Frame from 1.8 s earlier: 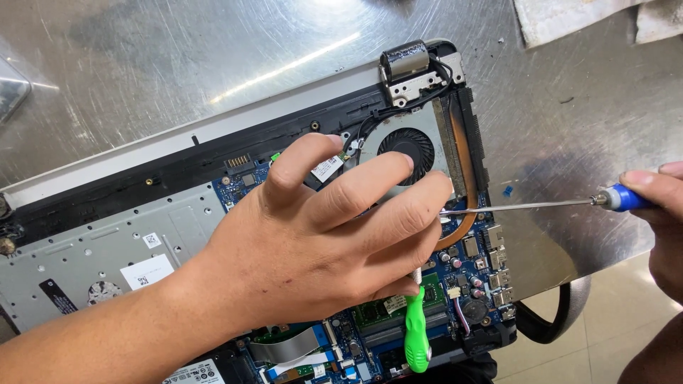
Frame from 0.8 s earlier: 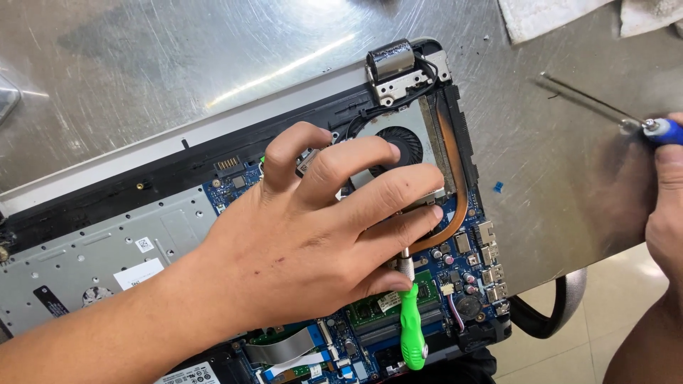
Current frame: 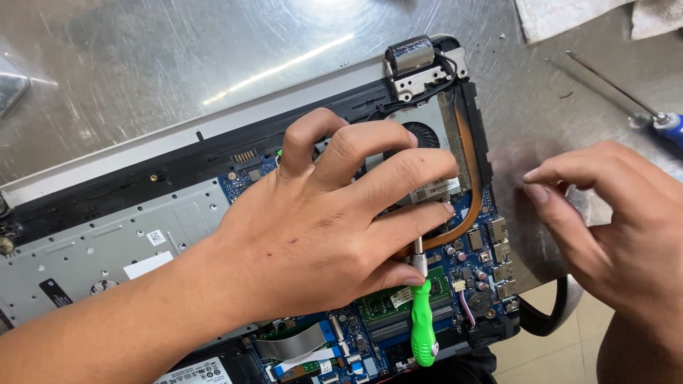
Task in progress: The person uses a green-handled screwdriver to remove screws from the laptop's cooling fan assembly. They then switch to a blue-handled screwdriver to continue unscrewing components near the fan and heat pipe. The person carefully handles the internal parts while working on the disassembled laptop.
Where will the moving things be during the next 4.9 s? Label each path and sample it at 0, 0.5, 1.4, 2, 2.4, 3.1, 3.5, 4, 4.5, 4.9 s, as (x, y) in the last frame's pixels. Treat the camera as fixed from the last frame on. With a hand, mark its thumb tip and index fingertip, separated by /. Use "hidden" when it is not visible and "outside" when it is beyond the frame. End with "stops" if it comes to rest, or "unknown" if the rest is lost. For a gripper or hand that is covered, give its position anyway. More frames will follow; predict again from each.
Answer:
left hand: (410, 271)/(428, 214) (407, 273)/(419, 212) (409, 272)/(423, 194) (413, 265)/(414, 196) (409, 275)/(424, 193) (412, 265)/(417, 199) (409, 264)/(407, 207) (407, 257)/(406, 213) (408, 256)/(401, 216) (401, 265)/(405, 216)
right hand: (528, 183)/(533, 175) (510, 197)/(509, 195) (465, 202)/(464, 189) (462, 201)/(460, 189) (461, 199)/(461, 191) (467, 193)/(469, 191) (470, 193)/(472, 205) (472, 179)/(459, 210) (494, 180)/(460, 202) (466, 194)/(449, 209)

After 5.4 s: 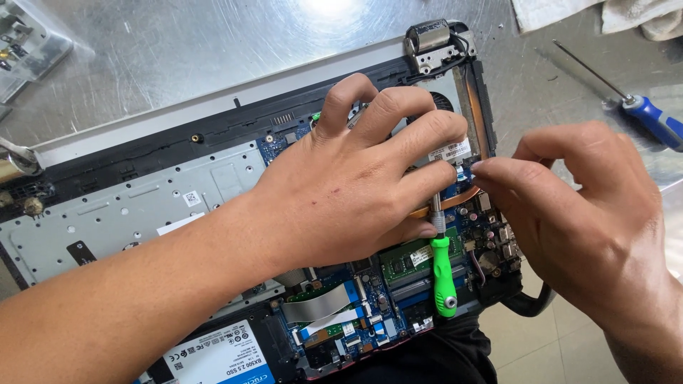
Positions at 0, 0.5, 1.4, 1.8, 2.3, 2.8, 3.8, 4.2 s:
right hand: (487, 170)/(484, 164) (486, 178)/(469, 164) (474, 177)/(467, 170) (469, 179)/(472, 164) (475, 173)/(473, 163) (472, 184)/(472, 161) (493, 179)/(470, 169) (483, 182)/(467, 164)

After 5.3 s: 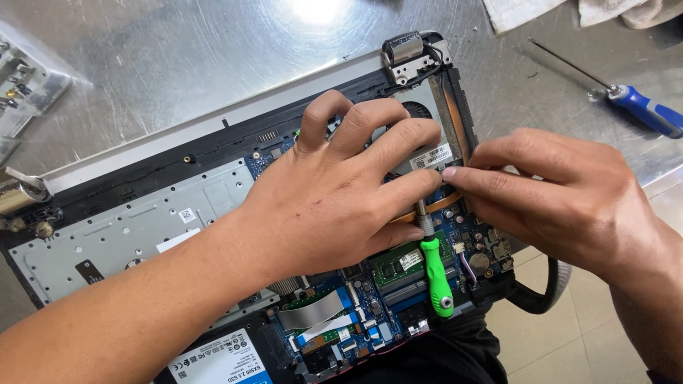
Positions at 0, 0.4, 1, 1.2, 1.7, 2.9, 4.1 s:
left hand: (418, 232)/(426, 173) (419, 231)/(427, 174) (419, 226)/(431, 187) (426, 222)/(434, 180) (438, 218)/(443, 174) (420, 221)/(436, 177) (388, 197)/(410, 132)
right hand: (469, 189)/(451, 172) (464, 187)/(451, 170) (534, 113)/(541, 104) (604, 81)/(622, 43) (531, 171)/(540, 149) (455, 206)/(456, 180) (452, 292)/(475, 240)

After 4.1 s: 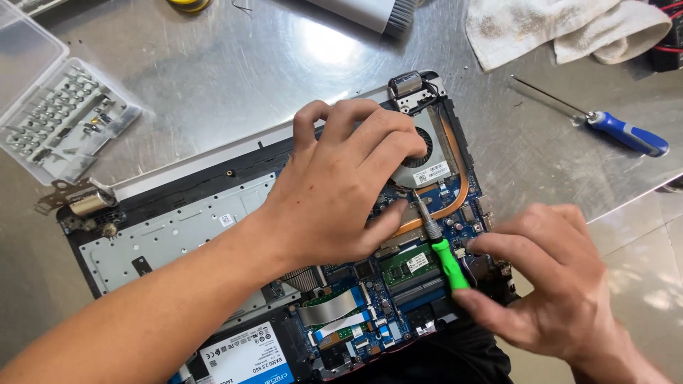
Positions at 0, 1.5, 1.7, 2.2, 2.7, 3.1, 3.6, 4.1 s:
green-handled screwdriver: (441, 247) (562, 186) (538, 187) (483, 42) (406, 94) (406, 121) (394, 122) (392, 123)
left hand: (397, 208)/(414, 154) (389, 190)/(402, 141) (372, 167)/(394, 115) (347, 150)/(370, 93) (341, 139)/(341, 119) (341, 139)/(339, 117) (347, 134)/(343, 125) (353, 133)/(352, 131)
right hand: (454, 290)/(473, 245) (593, 192)/(601, 178) (566, 193)/(575, 179) (527, 18)/outside (434, 102)/(441, 71) (429, 135)/(435, 109) (412, 139)/(424, 112) (413, 145)/(414, 107)

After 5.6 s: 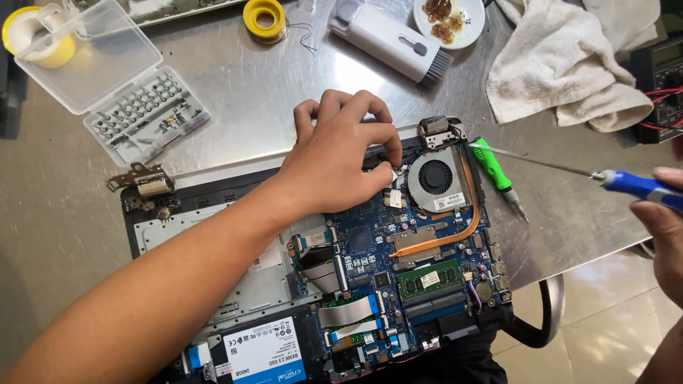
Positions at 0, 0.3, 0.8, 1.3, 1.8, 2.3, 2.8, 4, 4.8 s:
blue-handled screwdriver: (610, 179) (528, 181) (519, 177) (517, 178) (515, 174) (501, 178) (493, 179) (475, 176) (471, 170)
right hand: (632, 208)/(646, 175) (566, 203)/(575, 160) (559, 200)/(566, 154) (558, 201)/(562, 157) (565, 192)/(556, 156) (552, 190)/(536, 163) (540, 194)/(529, 168) (510, 199)/(520, 169) (499, 186)/(516, 161)

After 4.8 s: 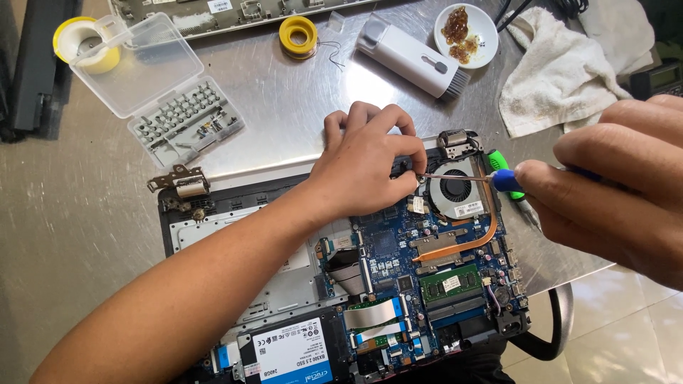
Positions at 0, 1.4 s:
blue-handled screwdriver: (498, 180) (474, 148)
right hand: (527, 195)/(542, 172) (547, 136)/(584, 53)

